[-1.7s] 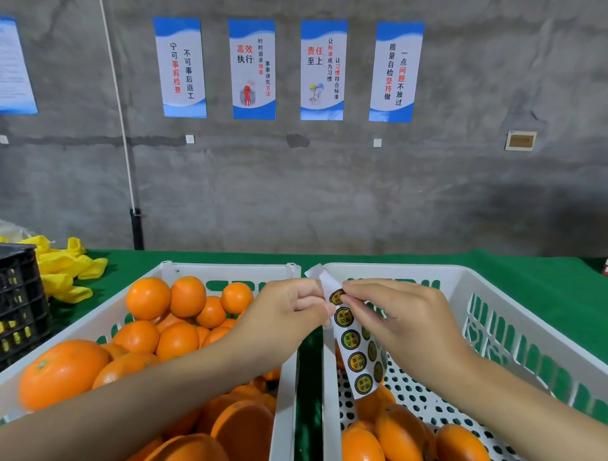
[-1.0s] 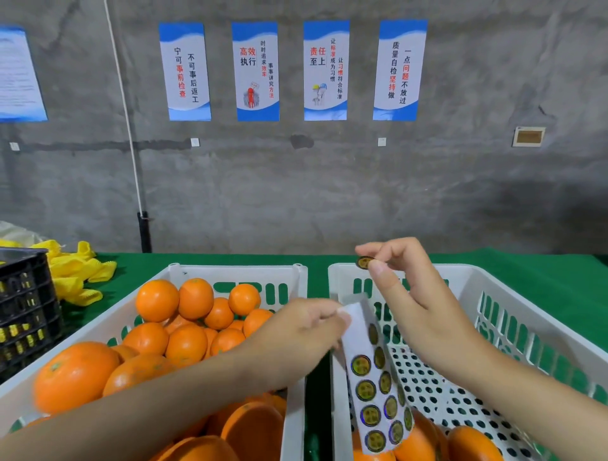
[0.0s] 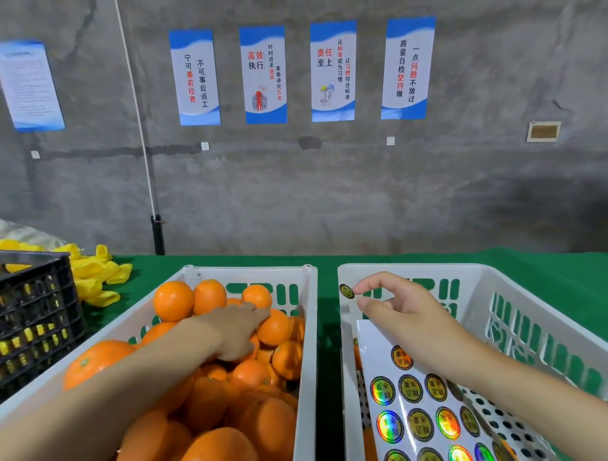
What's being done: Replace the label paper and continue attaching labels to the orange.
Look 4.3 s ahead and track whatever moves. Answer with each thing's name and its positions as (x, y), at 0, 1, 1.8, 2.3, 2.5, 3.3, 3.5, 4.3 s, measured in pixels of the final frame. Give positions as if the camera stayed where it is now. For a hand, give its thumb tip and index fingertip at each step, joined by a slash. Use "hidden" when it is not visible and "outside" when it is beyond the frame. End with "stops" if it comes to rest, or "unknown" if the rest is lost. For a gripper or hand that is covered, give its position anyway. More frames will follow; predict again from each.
sheet of round holographic stickers: (418, 404) (421, 399) (444, 401) (423, 398) (434, 411) (453, 398) (465, 380) (392, 348)
small orange: (257, 298) (295, 284) (344, 309) (343, 308) (347, 313) (377, 347) (389, 379) hidden
round holographic sticker: (347, 291) (351, 291) (349, 306) (352, 297) (360, 301) (395, 342) hidden hidden
left hand: (258, 341)/(275, 306) (313, 287)/(296, 272) (365, 326)/(349, 270) (364, 316)/(350, 253) (368, 324)/(364, 264) (397, 367)/(385, 296) (398, 388)/(404, 341) (364, 296)/(377, 304)
right hand: (359, 294)/(350, 292) (353, 296)/(353, 289) (370, 308)/(352, 314) (365, 297)/(358, 301) (353, 302)/(369, 307) (392, 252)/(379, 281) (398, 250)/(402, 278) (379, 271)/(374, 252)

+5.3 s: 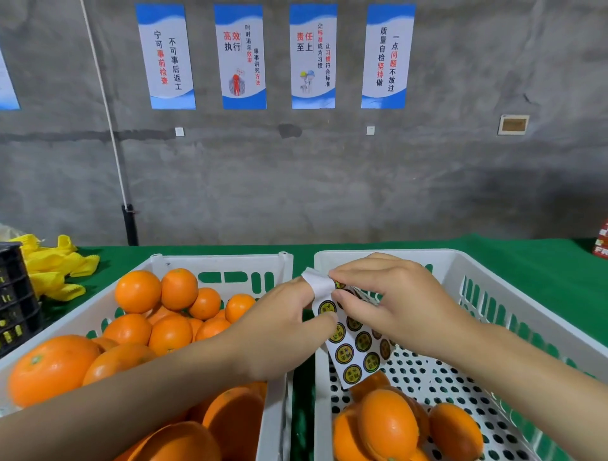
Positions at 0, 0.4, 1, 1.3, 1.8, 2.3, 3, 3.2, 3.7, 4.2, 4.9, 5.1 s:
sheet of round holographic stickers: (355, 333) (365, 344) (358, 349) (357, 344) (361, 352) (362, 353) (353, 324) (351, 312) (355, 310) (365, 317) (380, 383) (379, 390)
round holographic sticker: (340, 284) hidden hidden hidden hidden hidden hidden (342, 276) hidden hidden (347, 260) (341, 275)
left hand: (336, 310)/(359, 295) (339, 318)/(344, 329) (336, 318)/(334, 335) (336, 319)/(345, 324) (338, 319)/(338, 339) (341, 324)/(335, 345) (314, 271)/(331, 268) (314, 271)/(321, 260) (319, 280)/(325, 233) (313, 284)/(332, 242) (343, 317)/(357, 276) (340, 319)/(341, 307)
right hand: (338, 293)/(326, 282) (341, 299)/(339, 305) (338, 305)/(335, 309) (336, 300)/(330, 302) (340, 302)/(335, 309) (342, 305)/(343, 315) (339, 280)/(336, 269) (332, 286)/(331, 267) (338, 278)/(328, 278) (339, 273)/(322, 282) (353, 255)/(339, 290) (343, 266)/(360, 318)

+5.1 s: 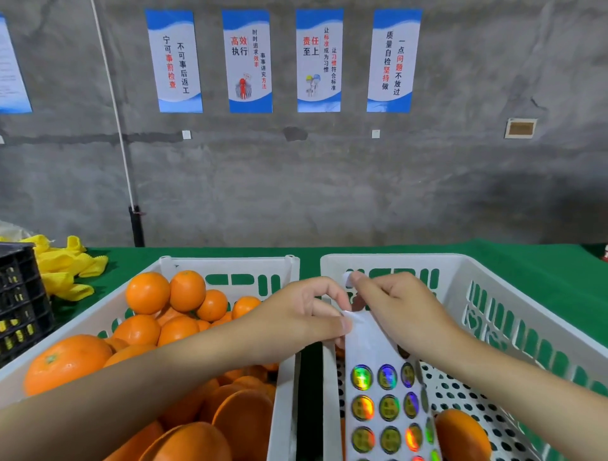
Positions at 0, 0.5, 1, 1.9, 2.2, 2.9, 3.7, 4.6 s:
sheet of round holographic stickers: (388, 394) (417, 404) (414, 405) (401, 392) (403, 397) (405, 392) (403, 383) (334, 319)
round orange: (147, 294) (141, 287) (190, 280) (338, 309) (330, 310) (332, 308) hidden hidden
round holographic sticker: (350, 278) (330, 293) (328, 292) (345, 284) (341, 287) (341, 289) hidden hidden
left hand: (348, 322)/(349, 311) (212, 308)/(200, 272) (231, 304)/(210, 269) (358, 319)/(345, 286) (355, 315)/(344, 288) (354, 313)/(340, 289) (343, 314)/(372, 323) (334, 286)/(350, 290)
right hand: (351, 270)/(368, 322) (344, 285)/(354, 317) (340, 286)/(379, 327) (348, 287)/(342, 284) (344, 292)/(338, 293) (351, 279)/(355, 316) (350, 266)/(352, 282) (343, 294)/(337, 268)

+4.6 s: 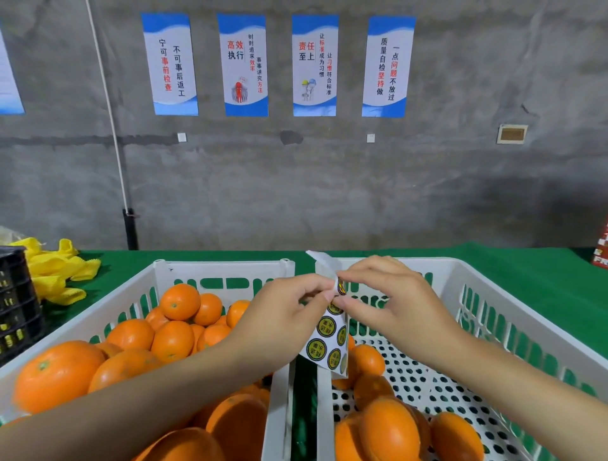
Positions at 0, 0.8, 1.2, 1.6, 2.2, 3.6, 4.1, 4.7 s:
sheet of round holographic stickers: (329, 323) (356, 351) (369, 389) (375, 402) (374, 384) (376, 396) (375, 382) (375, 379)
round orange: (180, 302) (180, 302) (180, 302) (181, 300) (264, 271) (325, 310) hidden hidden
round holographic sticker: (342, 286) (368, 239) (335, 276) (323, 300) (341, 286) (333, 295) hidden hidden
left hand: (328, 290)/(344, 294) (335, 309)/(353, 300) (342, 308)/(354, 322) (205, 316)/(196, 273) (285, 293)/(266, 264) (350, 335)/(339, 284) (351, 368)/(359, 331) (358, 338)/(361, 346)
right hand: (337, 298)/(331, 273) (374, 239)/(357, 247) (344, 273)/(365, 324) (335, 292)/(356, 335) (343, 281)/(347, 295) (340, 289)/(323, 288) (359, 259)/(342, 288) (354, 270)/(346, 268)

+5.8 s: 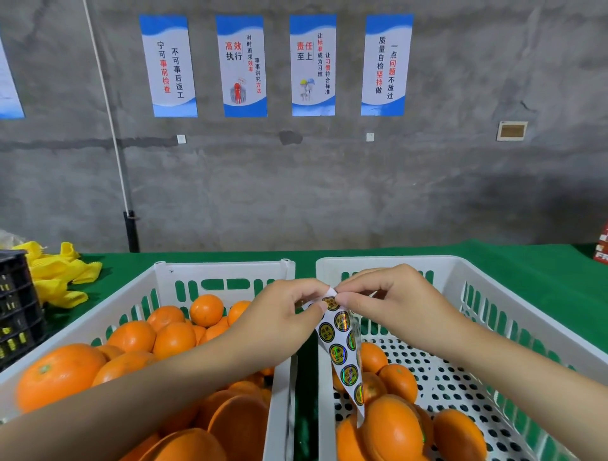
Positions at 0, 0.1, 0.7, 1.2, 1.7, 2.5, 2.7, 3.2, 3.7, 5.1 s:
sheet of round holographic stickers: (342, 342) (343, 347) (351, 333) (380, 375) (374, 376) (382, 399) (383, 395) (387, 383) (389, 383) (381, 376)
oval orange: (132, 338) (132, 338) (132, 338) (132, 338) (132, 338) (216, 313) (241, 305) (310, 284) (318, 305) (324, 300)
round holographic sticker: hidden hidden (354, 261) (360, 252) (349, 262) (325, 300) (327, 299) (346, 276) (347, 279) (337, 284)
left hand: (325, 298)/(341, 300) (325, 300)/(341, 304) (321, 313)/(341, 307) (332, 329)/(361, 324) (252, 301)/(248, 289) (174, 364)/(179, 320) (183, 347)/(184, 312) (334, 310)/(314, 264) (342, 335)/(323, 283) (343, 328)/(328, 275)
right hand: (339, 296)/(328, 295) (340, 295)/(329, 298) (369, 259)/(363, 267) (372, 246)/(370, 258) (363, 256)/(338, 271) (335, 291)/(329, 320) (335, 290)/(332, 311) (355, 270)/(351, 280) (354, 273)/(354, 282) (364, 256)/(351, 284)

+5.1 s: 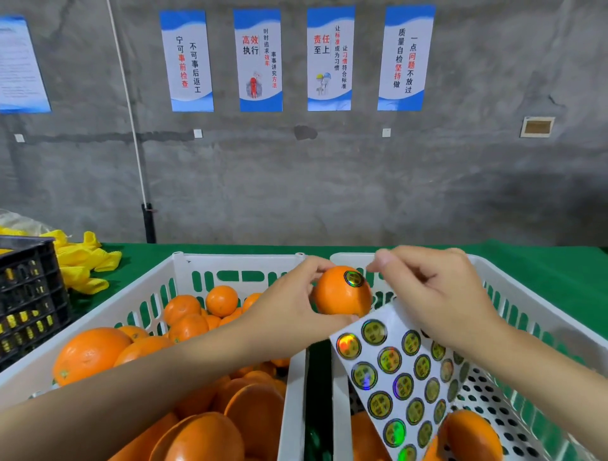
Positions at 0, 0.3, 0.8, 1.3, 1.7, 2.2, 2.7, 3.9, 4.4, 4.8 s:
sheet of round holographic stickers: (399, 371) (400, 375) (406, 377) (413, 372) (381, 338) (386, 352) (388, 357) (386, 362) (387, 378) (381, 345)
oval orange: (342, 293) hidden hidden hidden (366, 390) (366, 390) hidden hidden hidden hidden
left hand: (360, 322)/(345, 269) (370, 378)/(381, 323) (349, 313)/(372, 319) (360, 315)/(364, 329) (347, 278)/(355, 296) (335, 300)/(349, 297) (336, 289)/(348, 296) (342, 284)/(356, 305) (351, 281)/(362, 302) (329, 282)/(344, 295)
right hand: (385, 250)/(369, 278) (379, 241)/(362, 284) (377, 252)/(373, 295) (386, 246)/(388, 285) (360, 281)/(351, 273) (350, 290)/(336, 286) (353, 286)/(346, 278) (356, 295)/(344, 290) (362, 300)/(362, 320) (348, 286)/(344, 270)

